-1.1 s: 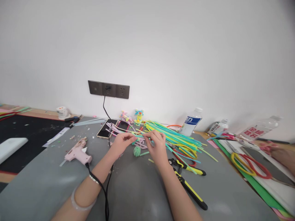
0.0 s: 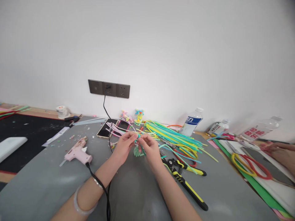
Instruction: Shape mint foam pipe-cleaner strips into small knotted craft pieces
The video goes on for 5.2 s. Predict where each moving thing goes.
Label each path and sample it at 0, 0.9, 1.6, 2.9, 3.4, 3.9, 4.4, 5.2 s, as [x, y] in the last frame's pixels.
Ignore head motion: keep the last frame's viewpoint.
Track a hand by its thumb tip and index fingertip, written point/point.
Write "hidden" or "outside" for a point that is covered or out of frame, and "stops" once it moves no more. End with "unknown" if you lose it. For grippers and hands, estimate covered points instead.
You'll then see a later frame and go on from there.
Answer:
teal coiled pipe cleaner: [139, 137] [140, 140] [139, 140] [140, 137] [139, 138] [139, 144] stops
left hand: [139, 135]/[136, 140] [140, 139]/[138, 141] [140, 137]/[137, 141] [137, 134]/[136, 136] [137, 135]/[138, 136] [140, 140]/[140, 143] [141, 143]/[138, 149] [141, 143]/[140, 146]
right hand: [138, 137]/[139, 141] [141, 141]/[142, 144] [138, 141]/[141, 143] [144, 136]/[144, 138] [140, 139]/[141, 142] [139, 143]/[141, 147] [139, 144]/[141, 148] [141, 139]/[142, 140]

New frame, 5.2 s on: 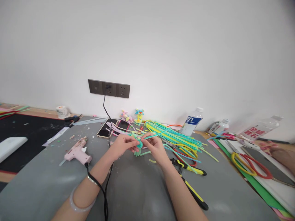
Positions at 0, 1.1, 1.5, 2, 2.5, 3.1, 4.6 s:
teal coiled pipe cleaner: [140, 144] [139, 147] [140, 149] [143, 139] [145, 135] [142, 134] [139, 145]
left hand: [141, 142]/[140, 146] [141, 145]/[139, 149] [141, 147]/[139, 151] [140, 140]/[140, 145] [136, 135]/[137, 134] [136, 133]/[138, 134] [139, 142]/[138, 145]
right hand: [141, 138]/[142, 140] [140, 142]/[142, 147] [139, 149]/[141, 151] [144, 139]/[145, 142] [146, 136]/[147, 138] [143, 136]/[143, 137] [140, 144]/[142, 148]

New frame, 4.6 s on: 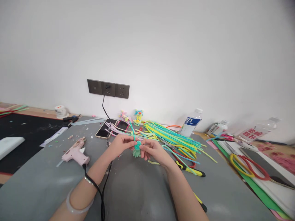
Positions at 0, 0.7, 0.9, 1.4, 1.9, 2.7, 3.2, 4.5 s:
teal coiled pipe cleaner: [138, 145] [137, 149] [136, 149] [137, 148] [137, 146] [141, 139] [141, 138] [139, 144]
light green pipe-cleaner cylinder: [136, 153] [136, 153] [136, 153] [136, 153] [137, 153] [131, 143] [134, 150] [132, 165]
left hand: [138, 143]/[136, 146] [138, 146]/[133, 149] [137, 146]/[134, 148] [138, 143]/[137, 150] [140, 152]/[138, 150] [141, 145]/[141, 141] [141, 157]/[145, 145] [141, 145]/[139, 147]
right hand: [139, 145]/[141, 149] [137, 145]/[140, 147] [135, 146]/[141, 147] [137, 146]/[140, 145] [137, 145]/[141, 145] [144, 136]/[146, 139] [145, 136]/[147, 137] [141, 138]/[139, 138]

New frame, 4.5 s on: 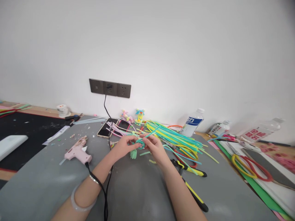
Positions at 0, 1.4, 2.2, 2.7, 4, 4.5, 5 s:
left hand: [142, 144]/[140, 147] [141, 142]/[137, 146] [140, 145]/[136, 149] [140, 143]/[138, 147] [138, 138]/[137, 140] [139, 138]/[137, 140] [138, 141]/[137, 142]
right hand: [142, 138]/[140, 138] [153, 132]/[153, 134] [145, 138]/[143, 137] [141, 138]/[143, 144] [141, 139]/[142, 144] [136, 144]/[139, 146] [137, 143]/[139, 144]

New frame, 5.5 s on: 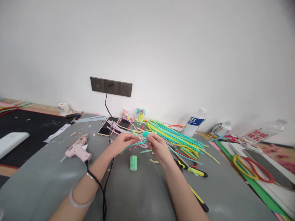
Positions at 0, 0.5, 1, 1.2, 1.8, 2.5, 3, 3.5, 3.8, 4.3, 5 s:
teal coiled pipe cleaner: [145, 135] [144, 135] [143, 137] [141, 139] [140, 142] [142, 148] [141, 145] [141, 148] [141, 147] [141, 147] [147, 141]
left hand: [139, 140]/[141, 141] [141, 137]/[140, 138] [140, 136]/[137, 137] [141, 137]/[138, 137] [140, 142]/[138, 147] [142, 147]/[141, 150] [141, 144]/[140, 147] [141, 147]/[140, 150] [141, 147]/[139, 149] [141, 146]/[139, 148] [130, 169]/[141, 164]
right hand: [147, 135]/[148, 140] [146, 135]/[147, 141] [143, 138]/[145, 142] [142, 138]/[144, 143] [140, 142]/[143, 144] [142, 140]/[142, 142] [142, 141]/[144, 142] [142, 145]/[144, 146] [142, 144]/[144, 145] [142, 143]/[145, 147] [150, 138]/[152, 142]

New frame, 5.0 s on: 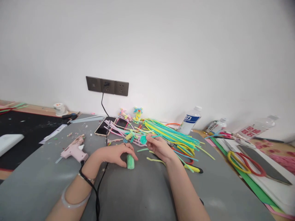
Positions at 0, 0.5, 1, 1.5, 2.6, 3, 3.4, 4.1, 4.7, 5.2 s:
teal coiled pipe cleaner: [143, 140] [141, 141] [141, 139] [138, 140] [136, 139] [137, 137] [137, 140] stops
light green pipe-cleaner cylinder: [130, 161] [134, 141] [135, 141] [133, 140] [134, 139] [136, 141] [138, 145] stops
left hand: [127, 168]/[138, 162] [135, 146]/[138, 140] [137, 145]/[137, 139] [138, 143]/[139, 138] [139, 141]/[139, 136] [139, 139]/[141, 135] [139, 138]/[142, 140] [139, 139]/[141, 143] [138, 137]/[141, 141] [140, 142]/[139, 147]
right hand: [147, 137]/[149, 141] [143, 137]/[147, 142] [144, 136]/[147, 142] [141, 136]/[144, 141] [141, 134]/[142, 138] [141, 135]/[142, 137] [142, 134]/[141, 137] [136, 142]/[139, 141] [138, 140]/[141, 140] [139, 137]/[144, 141]

